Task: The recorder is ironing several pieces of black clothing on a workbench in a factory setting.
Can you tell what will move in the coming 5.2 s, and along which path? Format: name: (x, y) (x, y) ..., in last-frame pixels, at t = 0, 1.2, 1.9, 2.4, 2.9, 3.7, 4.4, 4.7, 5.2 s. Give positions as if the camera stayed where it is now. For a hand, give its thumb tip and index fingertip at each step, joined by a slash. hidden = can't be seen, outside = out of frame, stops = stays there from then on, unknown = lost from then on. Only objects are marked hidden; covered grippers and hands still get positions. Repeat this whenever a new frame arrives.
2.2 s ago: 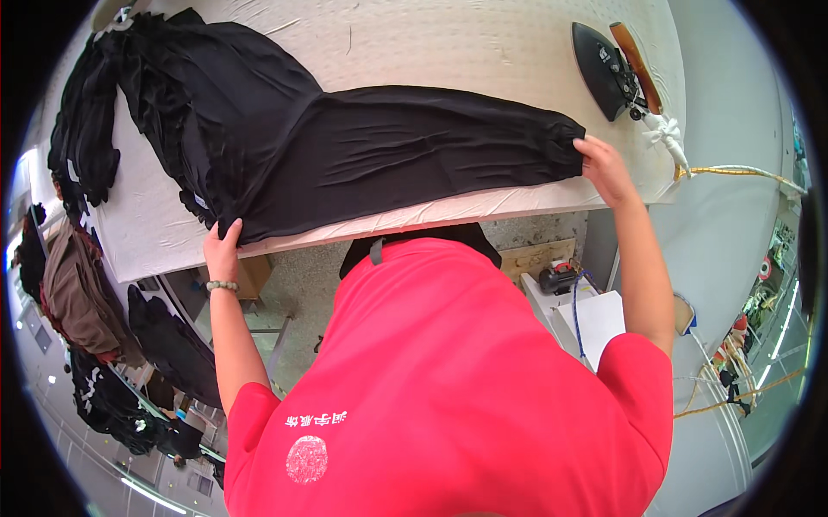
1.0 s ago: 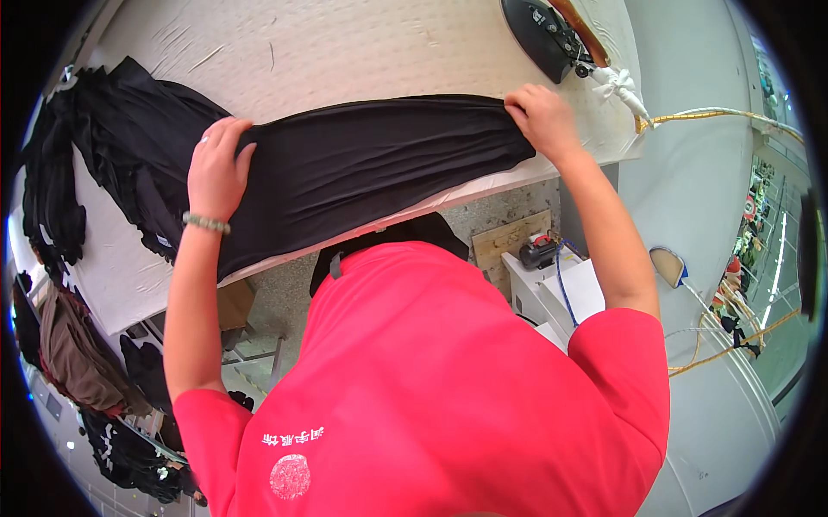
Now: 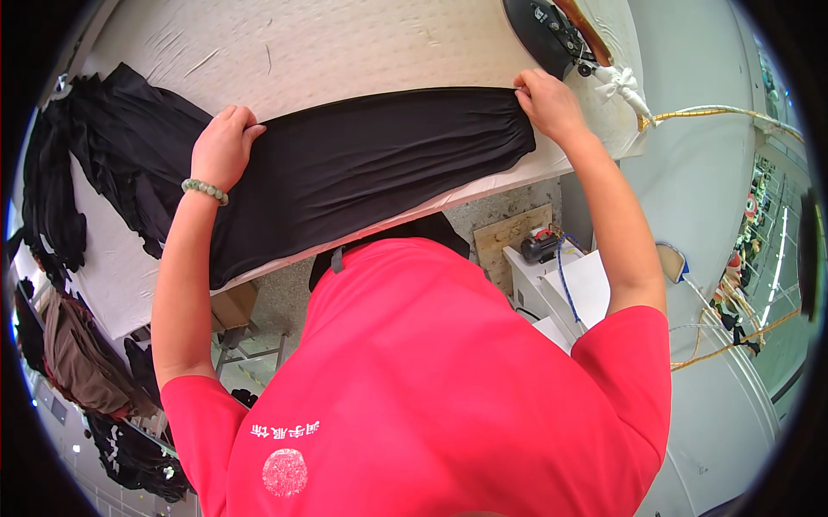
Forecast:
black long-sleeved blouse: (265, 174) (269, 162) (276, 153) (288, 158) (287, 170) (288, 171) (295, 146) (311, 127) (288, 150)
steam iron with wooden handle: (552, 32) (552, 32) (552, 32) (552, 32) (519, 27) (480, 42) (426, 45) (382, 33) (356, 51)
left hand: (259, 127)/(249, 126) (257, 112)/(247, 117) (476, 118)/(484, 90) (500, 110)/(496, 90) (511, 110)/(506, 88) (441, 99)/(438, 89) (258, 90)/(249, 93) (296, 49)/(286, 49) (239, 254)/(227, 261)
right hand: (519, 92)/(522, 87) (519, 80)/(525, 77) (509, 71)/(513, 70) (506, 70)/(509, 68) (519, 15)/outside (495, 39)/(467, 20) (445, 46)/(432, 23) (399, 30)/(405, 10) (385, 29)/(381, 2)

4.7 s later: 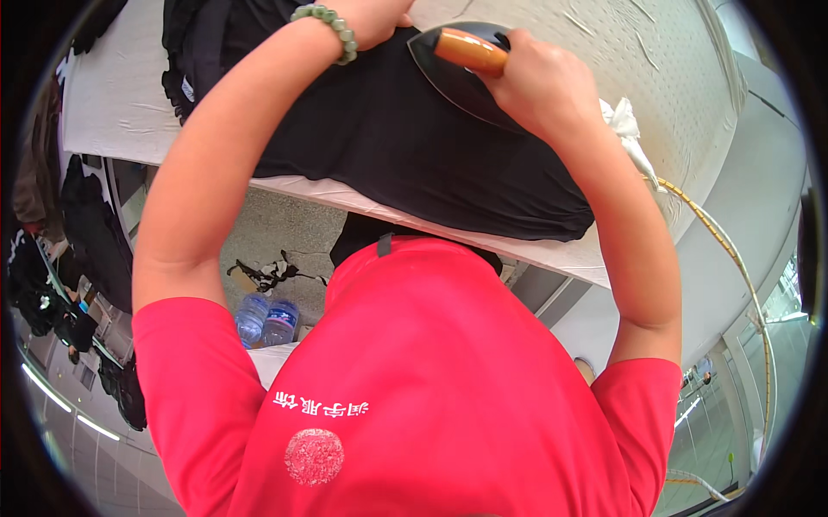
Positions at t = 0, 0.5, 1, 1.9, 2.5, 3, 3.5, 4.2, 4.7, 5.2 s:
black long-sleeved blouse: (356, 97) (324, 99) (288, 73) (299, 118) (265, 105) outside (332, 70) (332, 90) (332, 90) (303, 83)
steam iron with wooden handle: (479, 71) (449, 73) (214, 170) (524, 151) (623, 145) (623, 145) (623, 145) (605, 145) (508, 142) (407, 149)
left hand: (396, 18)/(388, 11) (221, 167)/(207, 165) (196, 177)/(202, 185) (136, 186)/(145, 169) (109, 156)/(121, 131) outside (248, 124)/(244, 109) (453, 204)/(468, 161) (208, 156)/(197, 140) (209, 153)/(217, 153)
right hand: (495, 73)/(514, 58) (484, 68)/(501, 41) (274, 165)/(286, 137) (552, 151)/(573, 135) (562, 207)/(589, 212) (690, 183)/(687, 190) (605, 217)/(597, 215) (613, 138)/(652, 128) (542, 124)/(570, 113) (465, 146)/(488, 131)

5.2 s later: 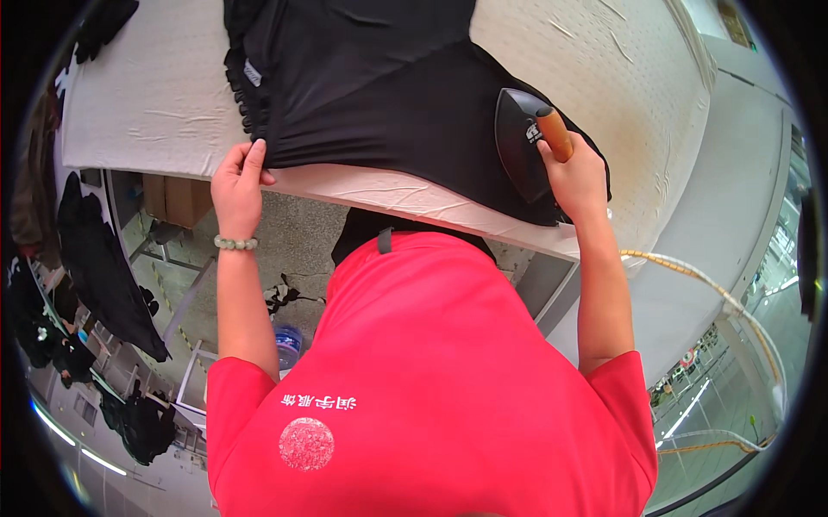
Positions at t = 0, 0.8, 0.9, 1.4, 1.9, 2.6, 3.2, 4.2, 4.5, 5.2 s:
black long-sleeved blouse: (382, 78) (374, 57) (372, 49) (409, 4) outside (363, 100) outside outside (425, 25) (416, 32)
steam iron with wooden handle: (532, 145) (591, 77) (623, 101) (624, 141) (618, 139) (630, 148) stops
left hand: (264, 144)/(267, 147) (270, 154)/(263, 153) (269, 151)/(258, 146) outside (502, 100)/(487, 96) (564, 491)/(574, 481) unknown
right hand: (538, 148)/(552, 136) (600, 74)/(613, 83) (631, 96)/(642, 104) (636, 132)/(643, 146) (635, 129)/(642, 134) (469, 66)/(393, 73) (657, 104)/(650, 88) (563, 145)/(565, 138) (541, 222)/(544, 217) (563, 206)/(568, 196)

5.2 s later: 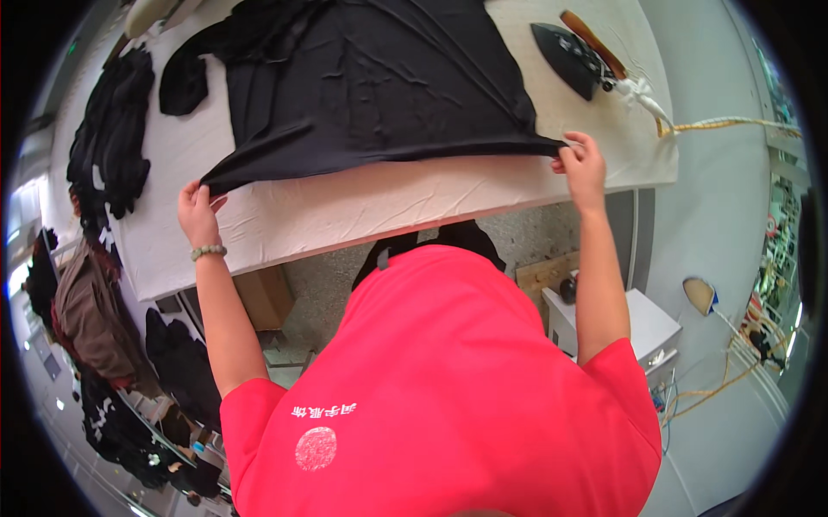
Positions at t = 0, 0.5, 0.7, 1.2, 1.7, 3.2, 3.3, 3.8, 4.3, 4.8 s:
black long-sleeved blouse: (375, 84) outside outside outside outside outside outside (379, 4) (387, 18) (393, 74)
left hand: (203, 185)/(199, 175) (61, 194)/(60, 171) unknown
right hand: (564, 146)/(564, 136) (728, 53)/(718, 31) unknown

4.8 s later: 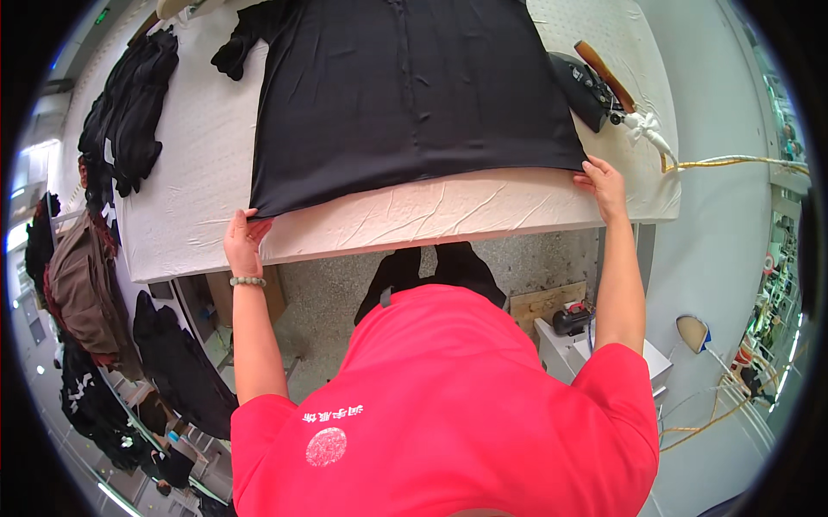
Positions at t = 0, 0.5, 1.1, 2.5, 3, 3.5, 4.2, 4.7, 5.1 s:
black long-sleeved blouse: (408, 90) (421, 69) (413, 74) (403, 45) (407, 45) (404, 44) (403, 32) stops
left hand: (243, 213)/(252, 210) (229, 225)/(228, 219) (275, 228)/(268, 226) outside outside outside outside outside outside
right hand: (584, 162)/(583, 155) (619, 166)/(616, 166) (579, 182)/(580, 181) outside outside outside outside outside outside

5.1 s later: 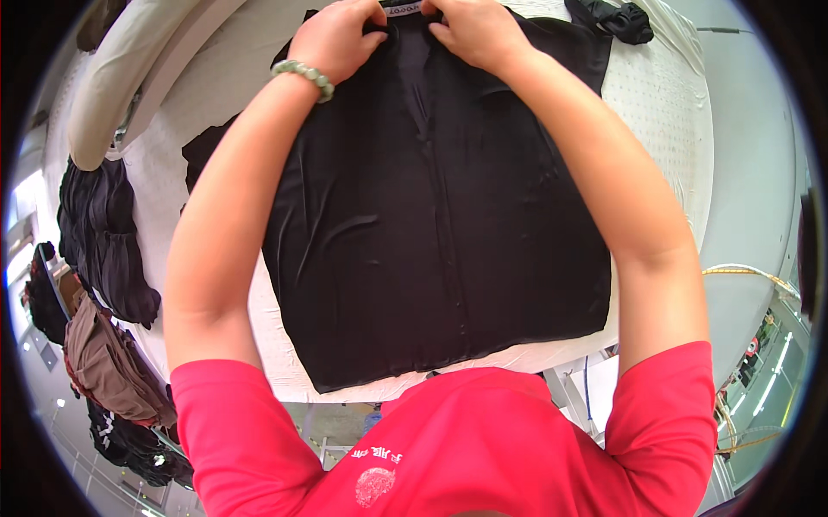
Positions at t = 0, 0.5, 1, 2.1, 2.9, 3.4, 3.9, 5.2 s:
black long-sleeved blouse: (433, 181) (446, 265) (440, 277) (435, 268) (423, 230) (431, 203) (430, 210) (479, 265)
left hand: (376, 34)/(376, 20) (423, 98)/(416, 85) (419, 103)/(409, 99) (409, 123)/(389, 118) (370, 252)/(387, 226) (387, 94)/(400, 60) (380, 56)/(414, 34) (493, 317)/(491, 291)
right hand: (437, 28)/(436, 20) (477, 347)/(479, 338) (471, 361)/(466, 351) (462, 350)/(457, 363) (473, 204)/(486, 166) (436, 90)/(439, 44) (447, 324)/(453, 285) (610, 308)/(609, 315)

